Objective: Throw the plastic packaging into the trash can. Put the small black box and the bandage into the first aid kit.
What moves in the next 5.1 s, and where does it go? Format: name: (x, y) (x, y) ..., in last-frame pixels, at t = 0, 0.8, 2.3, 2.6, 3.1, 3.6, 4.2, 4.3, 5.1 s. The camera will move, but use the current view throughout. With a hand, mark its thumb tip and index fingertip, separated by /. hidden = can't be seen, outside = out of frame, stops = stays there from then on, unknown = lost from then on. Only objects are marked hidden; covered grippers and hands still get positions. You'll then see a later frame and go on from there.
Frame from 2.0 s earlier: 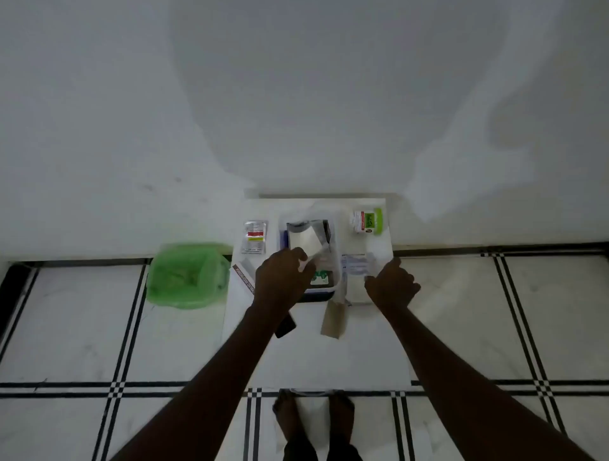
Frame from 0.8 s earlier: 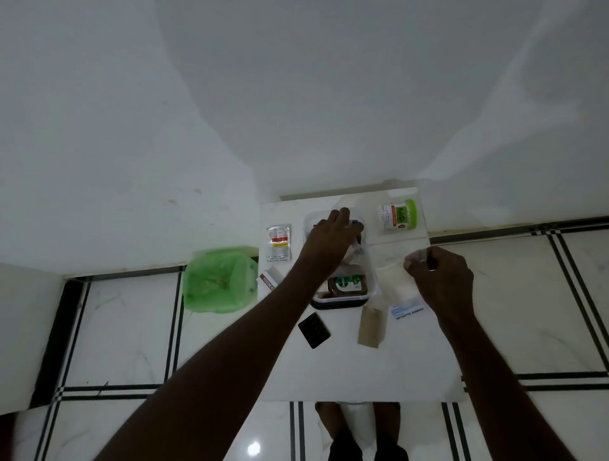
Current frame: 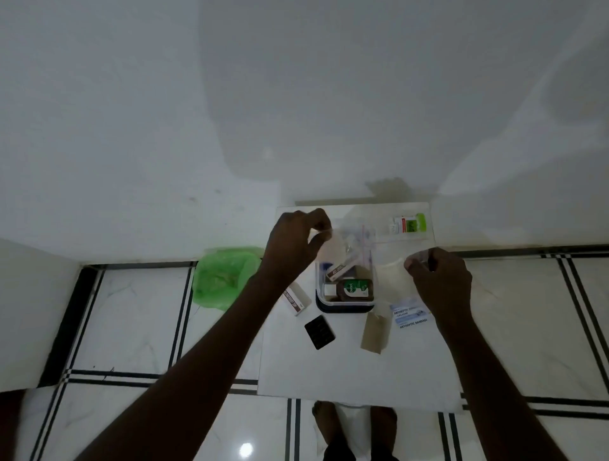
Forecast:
clear plastic packaging: (339, 247) (175, 296) hidden hidden hidden hidden hidden hidden hidden
clear plastic packaging: (395, 278) (206, 292) hidden hidden hidden hidden hidden hidden hidden
small black box: (320, 332) (320, 332) (320, 332) (320, 332) (328, 344) (313, 329) (311, 258) (318, 246) (348, 235)
beige bandage roll: (375, 332) (375, 332) (375, 332) (375, 332) (384, 328) (336, 274) stops
left hand: (328, 232)/(327, 230) (164, 305)/(161, 303) (241, 266)/(255, 260) (311, 308)/(319, 308) (331, 356)/(324, 340) (315, 327)/(311, 322) (308, 255)/(308, 248) (313, 244)/(313, 237) (337, 233)/(333, 235)
right hand: (410, 258)/(414, 260) (213, 286)/(212, 285) (279, 246)/(274, 250) (366, 293)/(365, 296) (373, 340)/(395, 321) (344, 287)/(340, 263) (347, 284)/(345, 262) (344, 284)/(344, 261) (351, 301)/(350, 275)

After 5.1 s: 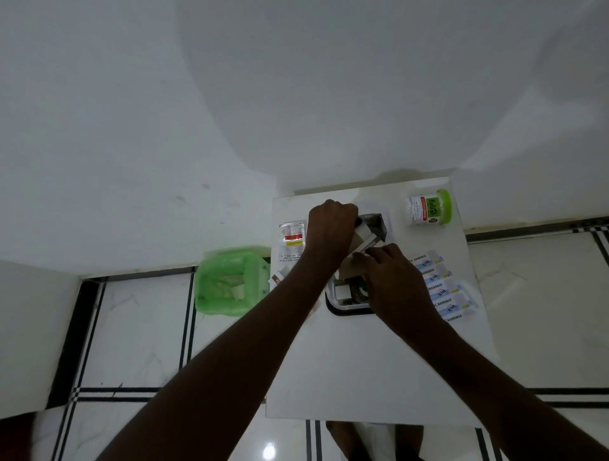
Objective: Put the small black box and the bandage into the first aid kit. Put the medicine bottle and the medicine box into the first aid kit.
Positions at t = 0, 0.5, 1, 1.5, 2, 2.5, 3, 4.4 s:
small black box: (358, 221) hidden hidden hidden (339, 228) hidden hidden hidden
white medicine bottle with green cap: (429, 208) (429, 208) (429, 208) (429, 208) (429, 208) (423, 207) (357, 230) (352, 234)
long white medicine box with red stripe: (279, 279) (279, 279) (279, 279) (279, 279) (279, 279) (279, 279) hidden (320, 227)
left hand: (344, 220)/(339, 223) (348, 253)/(345, 247) (339, 220)/(335, 223) (334, 221)/(333, 230) (325, 249)/(328, 245) (376, 240)/(376, 229) (309, 286)/(288, 266) (315, 223)/(312, 213)
right hand: (368, 301)/(364, 269) (369, 301)/(363, 261) (365, 278)/(355, 257) (365, 272)/(357, 250) (394, 248)/(393, 236) (427, 225)/(424, 195) (360, 250)/(361, 209) (365, 206)/(364, 214)

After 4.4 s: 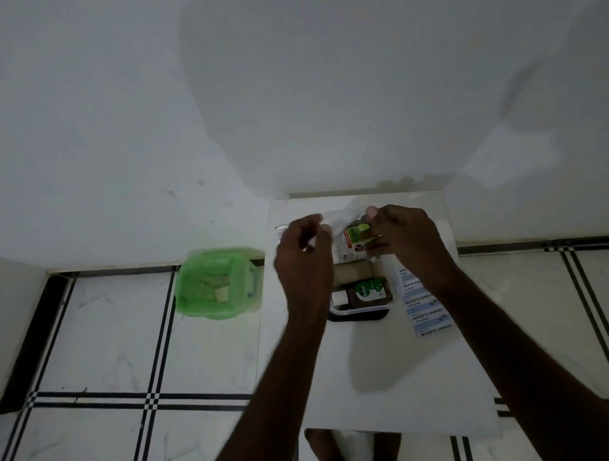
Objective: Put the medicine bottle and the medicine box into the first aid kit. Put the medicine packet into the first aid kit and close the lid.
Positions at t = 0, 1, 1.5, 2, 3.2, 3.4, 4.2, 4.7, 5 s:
long white medicine box with red stripe: (324, 231) hidden hidden (374, 261) stops
silver medicine packet: (282, 235) (282, 235) (282, 235) (291, 239) (349, 277) hidden hidden hidden hidden
strip of antiseptic bandages: (424, 303) (424, 303) (422, 293) (419, 286) (400, 265) (345, 273) (333, 280) stops
clear first aid kit container: (358, 263) (358, 263) (358, 263) (358, 263) (358, 263) (358, 263) (355, 262) (336, 261) (340, 271)
black first aid lid: (359, 316) (359, 316) (359, 316) (359, 316) (359, 316) (359, 316) (356, 315) (383, 276) (414, 262)
left hand: (320, 227)/(317, 216) (344, 256)/(342, 220) (343, 250)/(340, 220) (301, 252)/(290, 233) (342, 269)/(336, 247) (312, 250)/(309, 240) (325, 267)/(323, 261) (295, 268)/(303, 257) (305, 279)/(309, 268)
right hand: (370, 212)/(366, 221) (376, 245)/(382, 221) (382, 249)/(382, 229) (404, 294)/(437, 270) (395, 222)/(400, 219) (353, 245)/(362, 238) (400, 296)/(398, 292) (397, 282)/(398, 277) (423, 259)/(427, 245)

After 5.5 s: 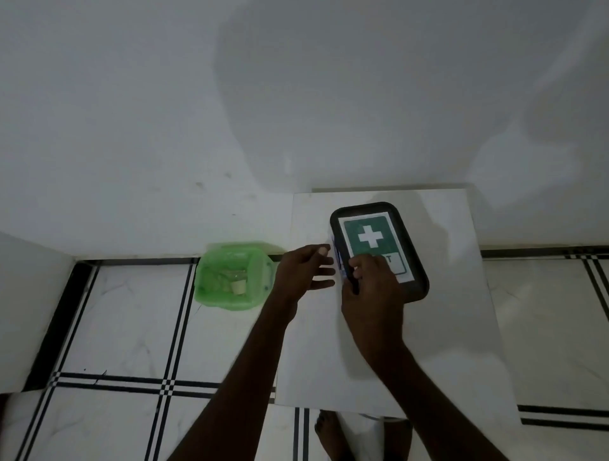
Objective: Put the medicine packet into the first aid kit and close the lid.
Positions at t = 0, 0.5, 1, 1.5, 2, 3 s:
left hand: (326, 250)/(331, 250) (334, 249)/(330, 237) (333, 243)/(329, 241) (343, 229)/(337, 222) (345, 217)/(339, 223) (341, 245)/(335, 258)
right hand: (343, 280)/(351, 270) (405, 250)/(409, 250) (398, 259)/(401, 263) (393, 212)/(399, 218) (394, 215)/(399, 224) (408, 244)/(413, 265)

